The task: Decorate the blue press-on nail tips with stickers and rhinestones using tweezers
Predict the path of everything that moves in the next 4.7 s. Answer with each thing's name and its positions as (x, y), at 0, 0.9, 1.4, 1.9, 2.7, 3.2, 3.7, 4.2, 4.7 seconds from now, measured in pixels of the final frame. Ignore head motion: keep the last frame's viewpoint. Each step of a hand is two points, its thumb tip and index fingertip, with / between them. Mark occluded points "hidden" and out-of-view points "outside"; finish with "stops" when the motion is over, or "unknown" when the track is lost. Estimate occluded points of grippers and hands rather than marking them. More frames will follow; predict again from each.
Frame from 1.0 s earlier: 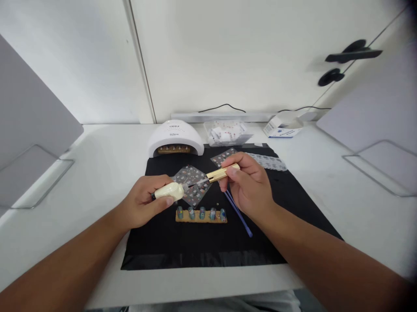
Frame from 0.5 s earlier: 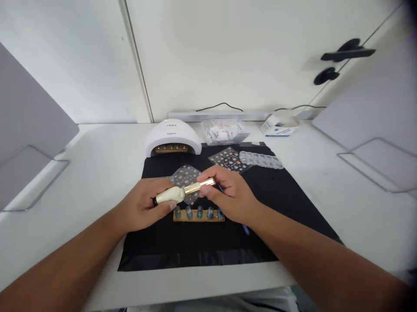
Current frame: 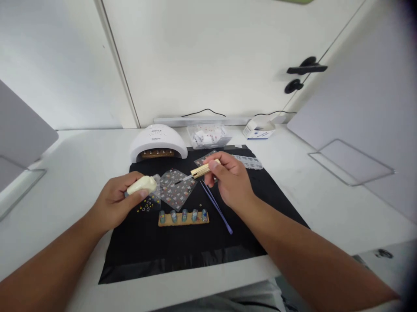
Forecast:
cream gel polish bottle: (143, 185) (133, 172) (136, 173) (133, 173) (136, 173) (136, 176) (151, 195) (155, 198) (147, 188)
gold polish cap with brush: (203, 170) (200, 194) (203, 194) (205, 186) (203, 191) (207, 183) (201, 172) (189, 184) (199, 190)
left hand: (147, 188)/(147, 191) (137, 172)/(136, 178) (139, 174)/(136, 181) (138, 174)/(135, 180) (139, 174)/(137, 181) (140, 175)/(139, 181) (154, 198)/(154, 201) (159, 202)/(161, 203) (152, 191)/(149, 195)
right hand: (207, 159)/(205, 166) (192, 183)/(202, 191) (195, 180)/(205, 188) (196, 175)/(206, 184) (197, 181)/(206, 188) (202, 170)/(208, 179) (207, 164)/(204, 166) (190, 180)/(188, 180) (198, 179)/(198, 184)

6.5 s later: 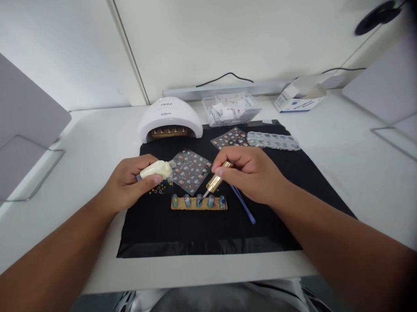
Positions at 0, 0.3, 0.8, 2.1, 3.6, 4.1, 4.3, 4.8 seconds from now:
gold polish cap with brush: (217, 179) (219, 174) (215, 176) (214, 156) (204, 181) (209, 180) (208, 174) (206, 183)
right hand: (216, 168)/(217, 175) (217, 163)/(218, 170) (215, 166)/(217, 173) (219, 143)/(217, 149) (204, 175)/(205, 181) (206, 171)/(207, 177) (208, 167)/(209, 174) (205, 172)/(206, 178)

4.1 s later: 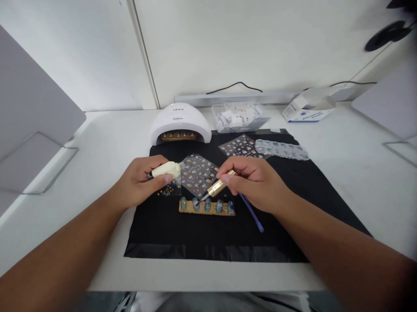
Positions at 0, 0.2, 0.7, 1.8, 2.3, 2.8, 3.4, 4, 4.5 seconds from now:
cream gel polish bottle: (167, 171) (167, 170) (167, 171) (167, 171) (167, 171) (167, 171) (169, 177) (172, 180) (167, 171)
gold polish cap with brush: (220, 185) (218, 179) (216, 188) (217, 182) (218, 185) (216, 180) (227, 162) (217, 168) (223, 164)
left hand: (172, 175)/(168, 178) (173, 175)/(168, 177) (172, 175)/(168, 178) (172, 175)/(168, 178) (173, 175)/(169, 178) (173, 175)/(168, 179) (175, 181)/(171, 184) (177, 185)/(174, 187) (173, 176)/(168, 178)
right hand: (217, 175)/(217, 182) (219, 172)/(219, 178) (215, 176)/(216, 183) (216, 174)/(218, 181) (216, 174)/(216, 180) (216, 173)/(218, 179) (231, 154)/(228, 156) (218, 163)/(216, 164) (226, 157)/(223, 161)

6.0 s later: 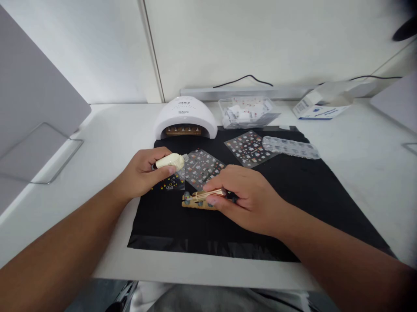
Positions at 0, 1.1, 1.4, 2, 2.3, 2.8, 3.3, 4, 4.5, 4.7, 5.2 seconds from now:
gold polish cap with brush: (208, 194) (211, 189) (211, 190) (211, 190) (213, 193) (213, 182) (212, 190) (213, 185) (216, 180) (212, 184) (216, 184)
right hand: (208, 195)/(205, 193) (213, 188)/(209, 188) (211, 191)/(208, 189) (214, 185)/(209, 186) (214, 189)/(210, 190) (215, 181)/(211, 183) (214, 185)/(210, 186) (215, 182)/(212, 183) (217, 176)/(213, 178) (216, 180)/(212, 182) (216, 181)/(211, 180)

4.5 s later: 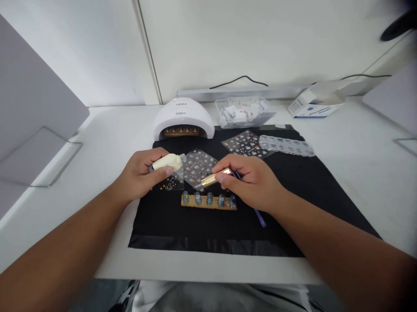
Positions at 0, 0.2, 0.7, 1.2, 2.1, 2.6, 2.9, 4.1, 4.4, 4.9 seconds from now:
cream gel polish bottle: (168, 162) (168, 163) (168, 163) (168, 166) (171, 171) (176, 176) (164, 161) (167, 163) stops
gold polish cap with brush: (214, 179) (210, 183) (213, 183) (227, 155) (223, 160) (212, 170) (213, 178) stops
left hand: (173, 167)/(169, 170) (173, 167)/(170, 170) (173, 167)/(170, 170) (175, 169)/(171, 172) (176, 175)/(173, 178) (181, 183)/(181, 182) (169, 163)/(170, 165) (172, 168)/(172, 169) stops
right hand: (214, 175)/(211, 177) (213, 179)/(210, 181) (214, 180)/(209, 180) (232, 149)/(227, 151) (227, 153)/(223, 155) (213, 166)/(210, 168) (216, 171)/(213, 173) (214, 176)/(210, 181) stops

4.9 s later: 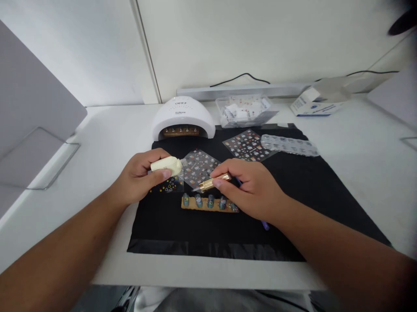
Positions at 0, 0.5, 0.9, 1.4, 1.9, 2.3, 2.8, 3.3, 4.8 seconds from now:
gold polish cap with brush: (212, 183) (214, 185) (216, 186) (210, 189) (209, 192) (210, 187) (215, 180) (212, 181) (214, 184)
right hand: (214, 179)/(210, 181) (216, 180)/(211, 182) (217, 181)/(213, 184) (214, 187)/(209, 186) (214, 189)/(210, 190) (214, 184)/(210, 186) (217, 176)/(213, 180) (216, 175)/(212, 179) (216, 180)/(212, 183)

